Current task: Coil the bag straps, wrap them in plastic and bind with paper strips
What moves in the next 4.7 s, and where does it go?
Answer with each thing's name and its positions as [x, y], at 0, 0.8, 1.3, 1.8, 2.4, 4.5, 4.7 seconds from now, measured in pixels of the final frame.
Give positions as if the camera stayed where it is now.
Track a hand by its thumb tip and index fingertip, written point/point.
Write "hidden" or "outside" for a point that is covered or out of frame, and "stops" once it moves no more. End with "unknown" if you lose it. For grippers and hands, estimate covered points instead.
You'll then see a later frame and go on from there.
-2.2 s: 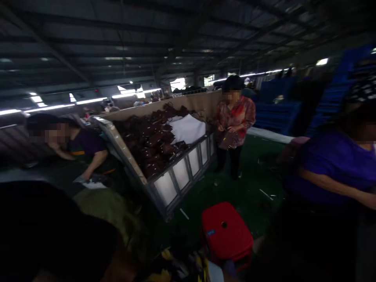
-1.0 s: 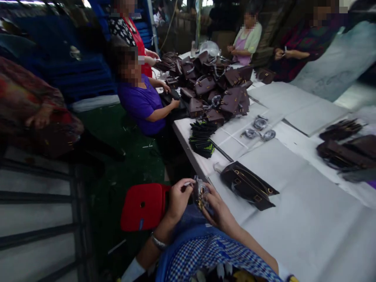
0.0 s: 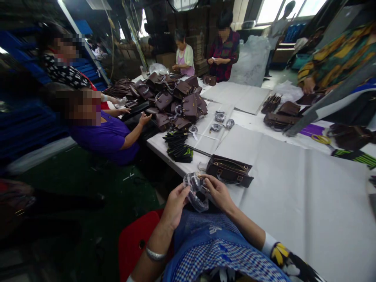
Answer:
plastic-wrapped brown bag strap: [197, 192] [125, 190] [180, 210] [191, 205] [207, 193] hidden [205, 149]
left hand: [190, 186]/[192, 179] [62, 170]/[73, 187] [171, 189]/[183, 188] [186, 192]/[195, 187] [204, 192]/[197, 200] [202, 167]/[207, 162] [199, 153]/[206, 158]
right hand: [205, 180]/[200, 178] [193, 219]/[194, 219] [183, 208]/[186, 219] unknown

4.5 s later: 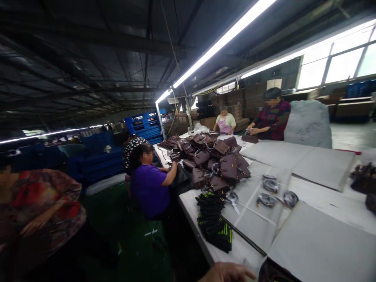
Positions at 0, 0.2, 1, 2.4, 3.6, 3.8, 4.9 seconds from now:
plastic-wrapped brown bag strap: hidden [252, 261] [241, 256] outside outside outside outside
left hand: outside [241, 262]/[255, 277] [228, 239]/[229, 254] outside outside outside outside

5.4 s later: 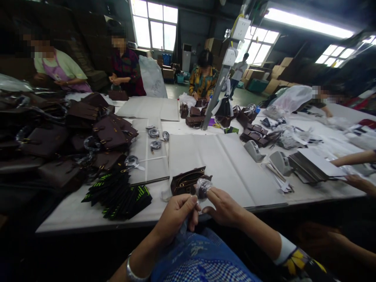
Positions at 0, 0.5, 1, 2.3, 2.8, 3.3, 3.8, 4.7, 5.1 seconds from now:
plastic-wrapped brown bag strap: [201, 192] [206, 209] [215, 179] [219, 198] [231, 170] [231, 175] [223, 180] [232, 252] [232, 241]
left hand: [198, 196]/[201, 211] [195, 205]/[198, 190] [212, 205]/[214, 207] [197, 183]/[203, 179] [217, 173]/[223, 179] [219, 174]/[229, 177] [218, 180]/[226, 180] [228, 218]/[234, 225] [233, 221]/[236, 219]
right hand: [202, 206]/[201, 201] [209, 198]/[207, 214] [221, 185]/[212, 167] [229, 192]/[217, 200] [245, 168]/[232, 168] [243, 180]/[230, 179] unknown

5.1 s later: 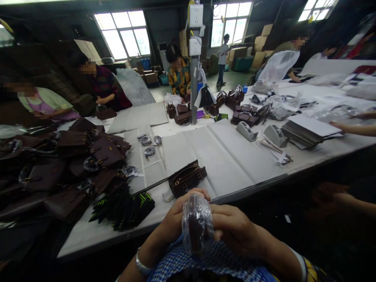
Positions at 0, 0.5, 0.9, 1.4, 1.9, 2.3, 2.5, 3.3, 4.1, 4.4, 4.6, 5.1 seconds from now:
plastic-wrapped brown bag strap: [197, 225] [195, 196] [197, 212] [199, 206] [199, 205] [204, 205] [211, 187] [238, 144] hidden hidden hidden [239, 137]
left hand: [201, 206]/[207, 204] [184, 185]/[191, 185] [191, 200]/[196, 199] [191, 197]/[197, 186] [197, 197]/[205, 185] [202, 196]/[212, 185] [209, 179]/[214, 169] [238, 143]/[236, 146] unknown
right hand: [217, 239]/[205, 239] [208, 198]/[200, 185] [201, 210]/[199, 213] [205, 205]/[200, 205] [211, 188]/[211, 207] [210, 196]/[216, 210] [215, 186]/[216, 196] [241, 154]/[237, 149] unknown

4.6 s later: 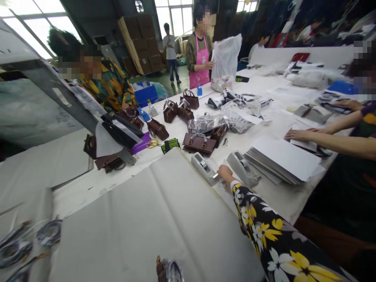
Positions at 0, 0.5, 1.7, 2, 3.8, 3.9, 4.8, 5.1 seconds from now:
white paper strip: hidden [199, 204] hidden hidden hidden hidden outside outside
right hand: [217, 168]/[219, 168] [207, 193]/[200, 188] unknown

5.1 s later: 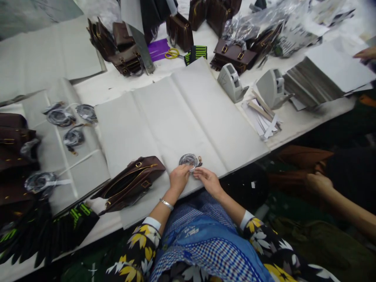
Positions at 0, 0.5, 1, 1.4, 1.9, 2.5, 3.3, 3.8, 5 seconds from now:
white paper strip: [193, 170] [196, 168] [197, 165] [194, 170] [193, 168] [193, 167] [194, 167] [190, 162] [198, 172]
right hand: [197, 173]/[195, 170] [195, 172]/[193, 171] [196, 168]/[194, 167] [196, 169]/[194, 171] [195, 167]/[193, 170] [195, 167]/[193, 169] [191, 165]/[189, 165] [188, 156]/[186, 157] [203, 175]/[203, 178]

